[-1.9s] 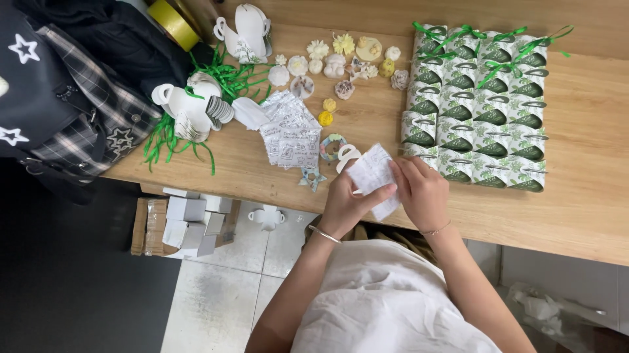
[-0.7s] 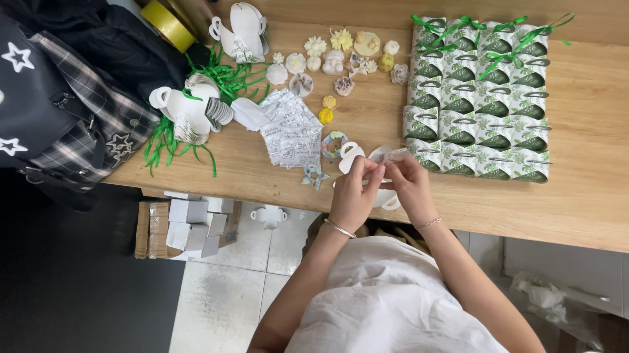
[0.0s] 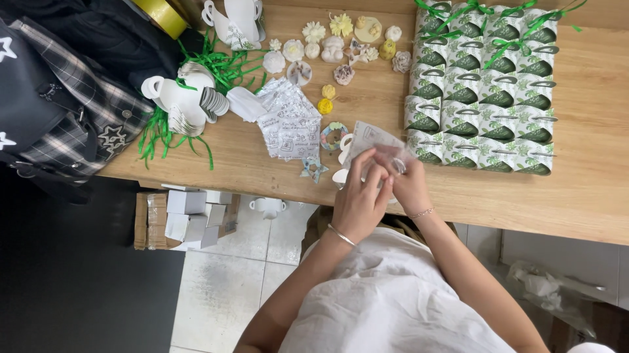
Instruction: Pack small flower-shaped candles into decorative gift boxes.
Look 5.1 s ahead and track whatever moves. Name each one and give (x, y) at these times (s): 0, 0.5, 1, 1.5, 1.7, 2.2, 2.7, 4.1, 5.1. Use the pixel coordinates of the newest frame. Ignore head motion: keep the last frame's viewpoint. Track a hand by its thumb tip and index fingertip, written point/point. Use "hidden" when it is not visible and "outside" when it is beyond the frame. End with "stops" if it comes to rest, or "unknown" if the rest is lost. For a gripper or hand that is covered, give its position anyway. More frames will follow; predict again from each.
printed translucent bag: (375, 152) (371, 177) (333, 180) (326, 183) (328, 184) (338, 181) (357, 189) (356, 198) (354, 195)
mottled purple-white flower candle: (343, 75) (343, 75) (343, 75) (343, 75) (344, 72) (369, 70) (400, 97) (402, 122) (389, 123)
left hand: (389, 181)/(379, 177) (373, 209)/(362, 144) (351, 195)/(323, 152) (345, 197)/(317, 157) (345, 198)/(318, 157) (351, 201)/(330, 158) (370, 208)/(352, 161) (366, 212)/(353, 168) (364, 209)/(350, 167)
right hand: (379, 160)/(375, 154) (361, 188)/(361, 161) (386, 124)/(384, 120) (343, 91)/(355, 56) (343, 89)/(351, 58) (358, 81)/(381, 62) (396, 109)/(401, 88) (424, 109)/(393, 116) (416, 110)/(385, 102)

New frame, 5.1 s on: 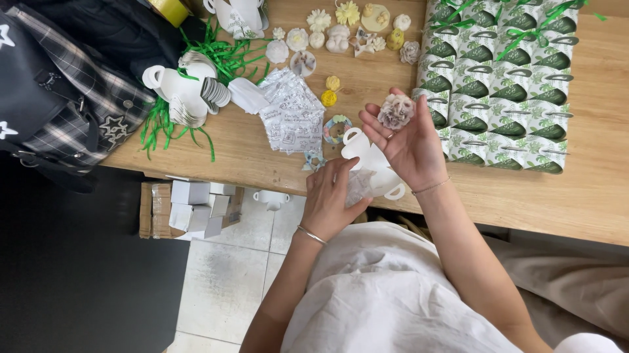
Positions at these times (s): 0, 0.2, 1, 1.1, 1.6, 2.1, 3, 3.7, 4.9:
printed translucent bag: (359, 186) (353, 183) (374, 150) (378, 152) (381, 152) (358, 151) (383, 158) (391, 164) (404, 171)
mottled purple-white flower candle: (396, 112) (395, 112) (386, 140) (384, 139) (381, 151) (368, 146) (365, 155) (389, 177) (403, 179)
left hand: (369, 201)/(355, 158) (365, 196)/(350, 159) (375, 177)/(366, 114) (375, 178)/(371, 115) (380, 178)/(376, 112) (355, 148)/(352, 132) (381, 160)/(380, 147) (380, 156)/(378, 149) (407, 203)/(412, 146)
right hand: (424, 99)/(392, 90) (415, 106)/(388, 95) (403, 125)/(391, 133) (402, 125)/(390, 133) (395, 142)/(387, 144) (395, 143)/(383, 139) (449, 131)/(386, 154) (411, 163)/(417, 151) (428, 153)/(439, 136)

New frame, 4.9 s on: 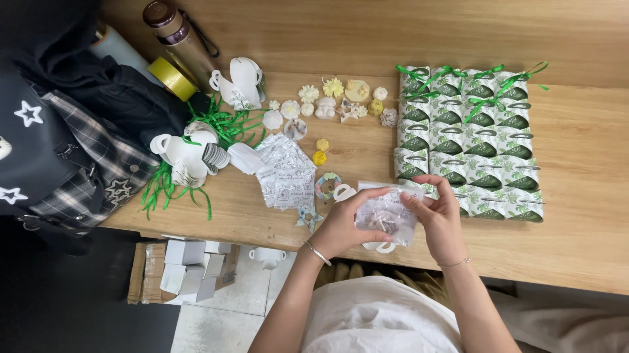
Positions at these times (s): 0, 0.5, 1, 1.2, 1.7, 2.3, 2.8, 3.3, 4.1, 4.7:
printed translucent bag: (386, 213) (382, 206) (379, 219) (374, 230) (368, 225) (362, 202) (363, 205) (365, 207) hidden hidden
mottled purple-white flower candle: (385, 221) (383, 211) (379, 220) (372, 230) (368, 226) hidden hidden hidden hidden hidden
leaf-print folding gift box with white inside: (363, 219) (363, 219) (363, 219) (363, 219) (363, 219) (351, 207) (354, 207) (361, 207) (354, 208) (345, 209)
left hand: (390, 242)/(390, 191) (387, 229)/(380, 192) (375, 231)/(365, 203) (370, 241)/(358, 218) (370, 234)/(355, 206) (352, 199)/(336, 175) (363, 205)/(351, 189) (366, 210)/(351, 187) (360, 209)/(357, 186) (352, 216)/(345, 195)
right hand: (406, 196)/(415, 181) (411, 194)/(408, 186) (401, 204)/(397, 196) (396, 213)/(392, 207) (366, 248)/(360, 211) (353, 213)/(367, 193) (353, 217)/(363, 195) (408, 227)/(384, 208) (370, 209)/(364, 206) (363, 207)/(365, 202)

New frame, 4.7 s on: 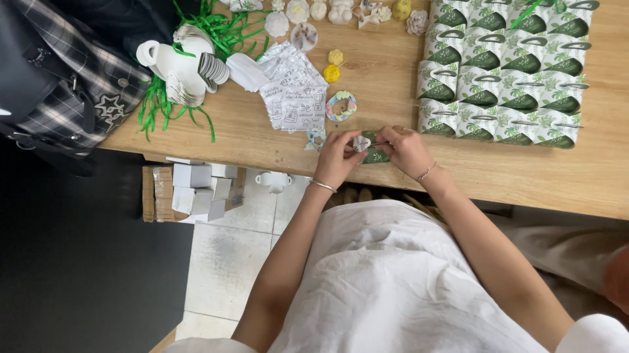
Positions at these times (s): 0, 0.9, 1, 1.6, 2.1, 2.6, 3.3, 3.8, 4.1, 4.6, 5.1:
leaf-print folding gift box with white inside: (371, 146) (382, 146) (384, 145) (384, 146) (380, 146) (383, 148) (444, 150) (433, 149) stops
left hand: (365, 154)/(360, 131) (386, 158)/(381, 136) (387, 159)/(381, 135) (388, 157)/(382, 135) (383, 158)/(379, 136) (376, 165)/(368, 133) (365, 175)/(364, 155) (343, 158)/(340, 142) (297, 124)/(282, 112) (308, 125)/(277, 104) (304, 123)/(278, 109)
right hand: (378, 145)/(381, 139) (394, 147)/(394, 141) (398, 144)/(397, 138) (389, 156)/(393, 136) (383, 152)/(379, 145) (379, 154)/(376, 146) (440, 154)/(437, 148) (443, 149)/(437, 141) (437, 152)/(428, 139) (410, 162)/(400, 151) (396, 169)/(389, 163)

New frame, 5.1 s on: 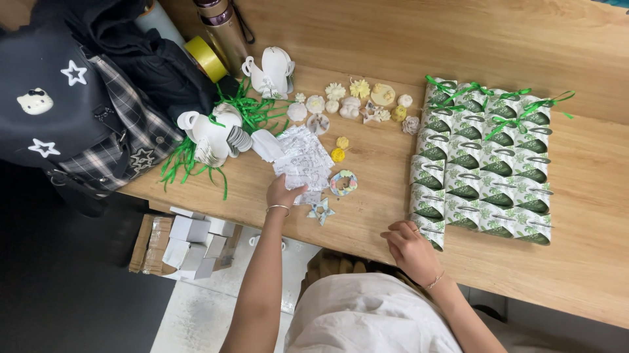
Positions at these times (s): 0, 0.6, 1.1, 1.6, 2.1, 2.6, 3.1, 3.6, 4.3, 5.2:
printed translucent bag: (292, 175) (344, 193) (376, 226) (372, 227) (372, 222) (372, 217) (378, 218) (367, 211) (355, 213) (348, 213)
pale gray flower candle: (411, 125) (411, 125) (411, 125) (411, 125) (411, 125) (411, 125) (411, 125) (411, 125) (411, 125) (395, 132)
left hand: (307, 189)/(285, 174) (326, 208)/(345, 187) (366, 224)/(354, 205) (370, 225)/(362, 213) (373, 228)/(373, 214) (375, 221)/(372, 205) (363, 214)/(358, 203) (393, 246)/(386, 232) (364, 228)/(356, 192) (360, 230)/(347, 185)
right hand: (390, 242)/(383, 236) (377, 235)/(377, 219) (395, 211)/(389, 206) (414, 206)/(408, 212) (371, 225)/(373, 221) (382, 218)/(376, 219) (388, 220)/(399, 213) (377, 231)/(375, 217) (389, 182)/(388, 180) (401, 140)/(398, 127)

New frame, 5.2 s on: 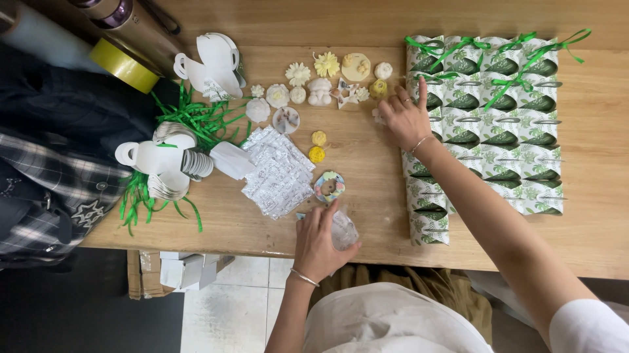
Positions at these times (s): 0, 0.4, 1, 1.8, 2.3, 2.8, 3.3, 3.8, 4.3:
printed translucent bag: (342, 229) (343, 237) (345, 254) (347, 254) (347, 257) (347, 256) (351, 243) (361, 232) (369, 232)
pale gray flower candle: (381, 114) (372, 146) (403, 169) (407, 174) (407, 163) (413, 172) (379, 210) (375, 218) (371, 234)
left hand: (358, 245)/(335, 197) (358, 253)/(336, 204) (358, 271)/(339, 224) (360, 271)/(342, 226) (360, 273)/(341, 221) (359, 271)/(339, 218) (367, 256)/(341, 206) (371, 250)/(353, 194) (382, 250)/(366, 192)
right hand: (389, 121)/(384, 107) (367, 161)/(374, 134) (413, 186)/(413, 147) (408, 195)/(425, 158) (420, 175)/(404, 156) (431, 174)/(411, 162) (400, 214)/(395, 196) (392, 212)/(387, 202) (383, 225)/(381, 212)

